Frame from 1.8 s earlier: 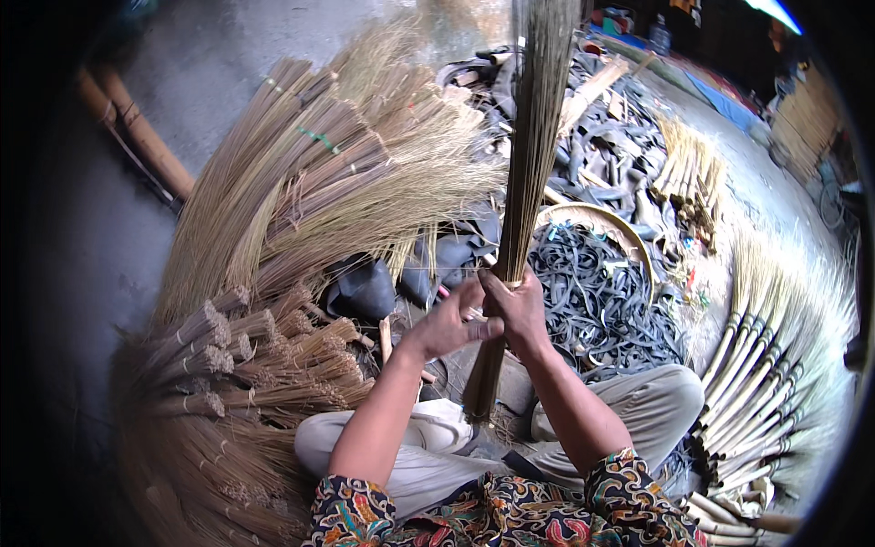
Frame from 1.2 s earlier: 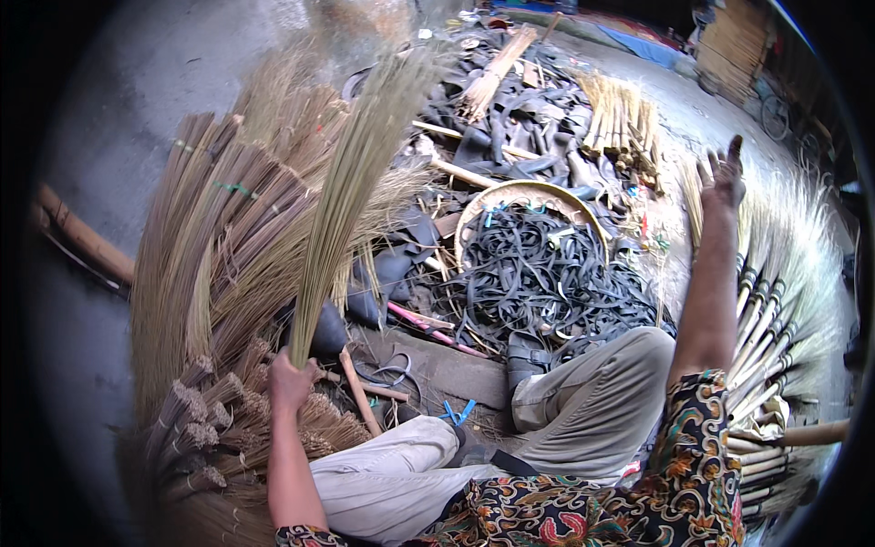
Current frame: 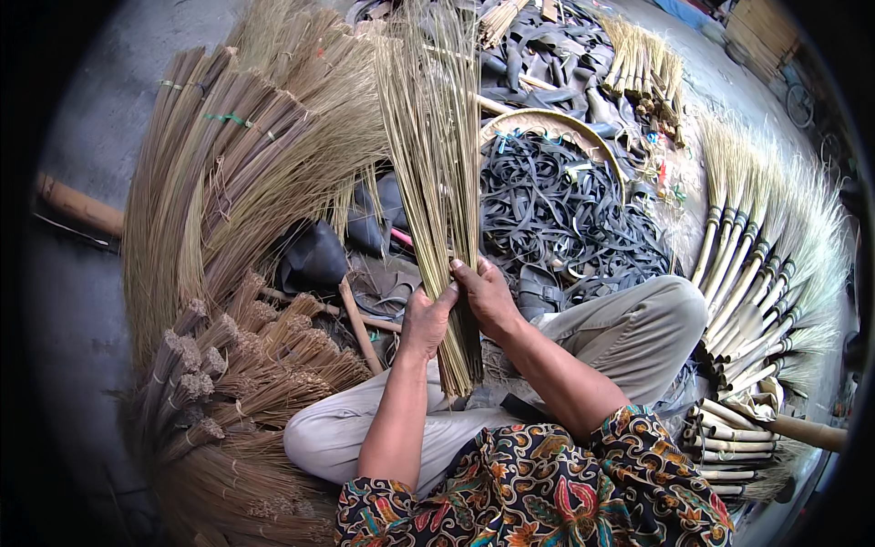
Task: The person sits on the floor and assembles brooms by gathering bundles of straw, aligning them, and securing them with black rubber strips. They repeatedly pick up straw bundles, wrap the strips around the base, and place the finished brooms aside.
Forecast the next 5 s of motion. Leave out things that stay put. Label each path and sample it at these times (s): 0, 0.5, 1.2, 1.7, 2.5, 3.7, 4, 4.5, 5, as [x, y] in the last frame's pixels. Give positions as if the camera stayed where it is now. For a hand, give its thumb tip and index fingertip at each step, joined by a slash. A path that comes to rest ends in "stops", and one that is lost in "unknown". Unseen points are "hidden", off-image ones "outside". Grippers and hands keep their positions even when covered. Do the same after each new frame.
yellow-green straw bundle: [435, 205] [375, 202] [442, 157] [513, 165] [379, 190] [464, 134] [318, 209] [288, 204] [323, 183]
split-off yellow-green straw bunch: hidden [734, 248] [669, 349] [680, 255] [680, 255] [680, 255] hidden hidden hidden
black rubber strip: hidden hidden hidden hidden hidden hidden hidden [406, 310] [326, 268]
left hand: [456, 284]/[458, 274] [419, 268]/[410, 275] [473, 254]/[459, 252] [517, 285]/[505, 254] [486, 294]/[481, 286] [428, 282]/[418, 275] [326, 277]/[316, 272] [298, 271]/[287, 270] [310, 278]/[294, 267]
right hand: [457, 259]/[449, 258] [741, 215]/[733, 232] [708, 291]/[723, 291] [475, 202]/[479, 210] [437, 264]/[437, 254] [407, 204]/[401, 214] [380, 251]/[382, 250] [418, 316]/[415, 314] [327, 270]/[333, 282]

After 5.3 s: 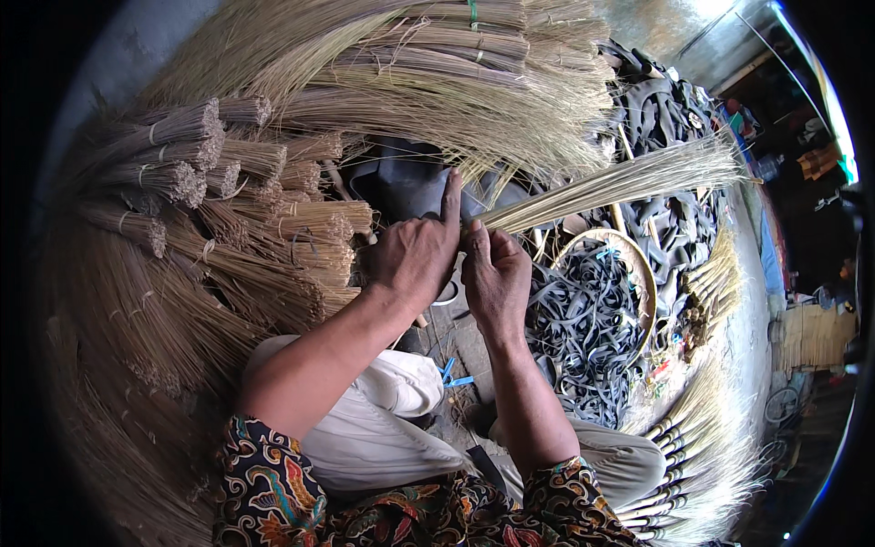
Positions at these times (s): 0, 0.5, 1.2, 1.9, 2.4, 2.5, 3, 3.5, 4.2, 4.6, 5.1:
yellow-green straw bundle: [567, 201] [597, 206] [602, 235] [604, 230] [613, 239] [611, 229] [599, 216] [621, 246] [579, 172] [542, 138] [533, 154]
black rubber strip: [469, 227] [479, 278] [474, 263] [494, 290] [501, 279] [495, 276] [501, 298] [501, 290] [502, 252] [484, 233] [498, 237]
left hand: [433, 239]/[442, 181] [469, 296]/[466, 264] [461, 292]/[459, 285] [493, 317]/[481, 296] [487, 294]/[472, 269] [488, 289]/[468, 262] [502, 287]/[483, 302] [507, 305]/[488, 291] [513, 261]/[501, 255] [495, 236]/[482, 247] [508, 256]/[500, 240]
right hand: [475, 225]/[460, 249] [498, 309]/[493, 319] [474, 259]/[473, 267] [511, 309]/[496, 302] [509, 293]/[496, 291] [508, 296]/[496, 302] [530, 348]/[532, 350] [537, 302]/[545, 268] [509, 291]/[513, 282] [494, 261]/[511, 250] [492, 284]/[517, 239]

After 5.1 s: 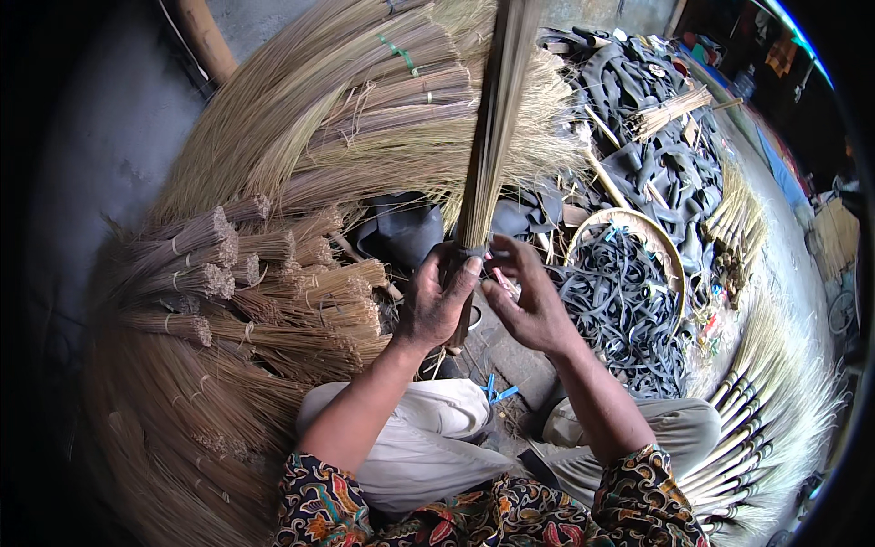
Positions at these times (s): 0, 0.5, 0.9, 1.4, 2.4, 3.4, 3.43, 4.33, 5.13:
yellow-green straw bundle: [485, 171] [437, 166] [469, 171] [487, 210] [750, 184] hidden hidden hidden hidden
black rubber strip: [470, 253] [509, 339] [558, 335] hidden hidden hidden hidden hidden hidden
brown straw bundle: [335, 82] [335, 82] [335, 82] [335, 82] [335, 82] [349, 77] [349, 76] [343, 241] [564, 195]
green plastic tie: [401, 55] [401, 55] [401, 55] [401, 55] [401, 55] [395, 53] [397, 53] hidden [553, 345]
left hand: [480, 266]/[476, 255] [515, 251]/[504, 255] [553, 239]/[530, 257] [538, 297]/[527, 311] [399, 178]/[391, 183] [336, 89]/[330, 74] [336, 89]/[331, 73] [339, 272]/[310, 249] [591, 239]/[574, 233]
right hand: [478, 294]/[489, 249] [466, 365]/[473, 360] [538, 351]/[552, 306] [570, 331]/[576, 319] [770, 273]/[765, 252] [659, 288]/[664, 271] [658, 291]/[662, 272] [443, 300]/[447, 283] [530, 347]/[541, 327]

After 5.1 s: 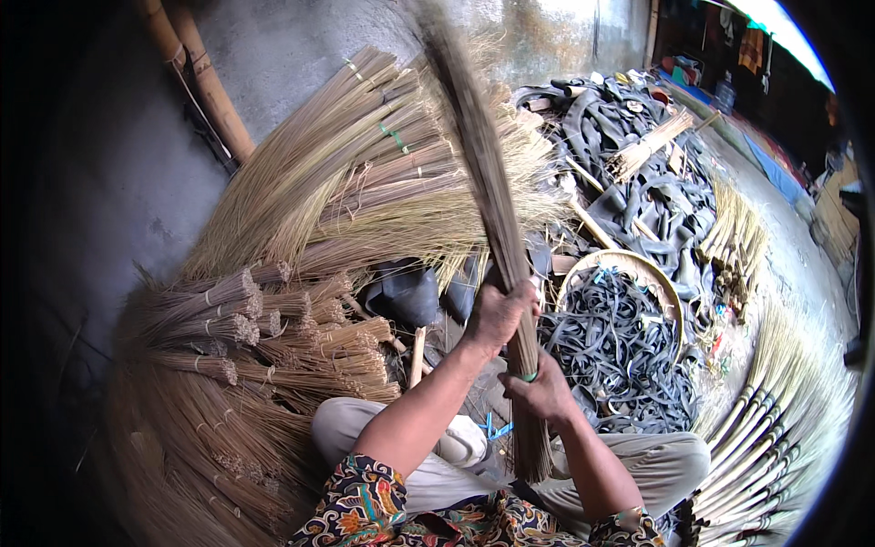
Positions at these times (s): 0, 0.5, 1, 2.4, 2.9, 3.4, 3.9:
brown straw bundle: [506, 246] [679, 281] [637, 277] [555, 356] [549, 358] [548, 344] [595, 295]
split-off brown straw bunch: hidden hidden hidden hidden [553, 373] [697, 366] [666, 481]
green plastic tie: [528, 377] [661, 296] [632, 279] hidden hidden hidden hidden
left hand: [536, 279]/[529, 277] [490, 362]/[489, 338] [473, 355]/[468, 335] [527, 415]/[525, 415] [523, 409]/[523, 411] [522, 399]/[512, 398] [534, 366]/[526, 358]
right hand: [504, 379]/[514, 362] [656, 273]/[646, 273] [648, 291]/[636, 295] [526, 395]/[520, 397] [532, 397]/[527, 402] [684, 357]/[683, 369] [644, 498]/[642, 504]

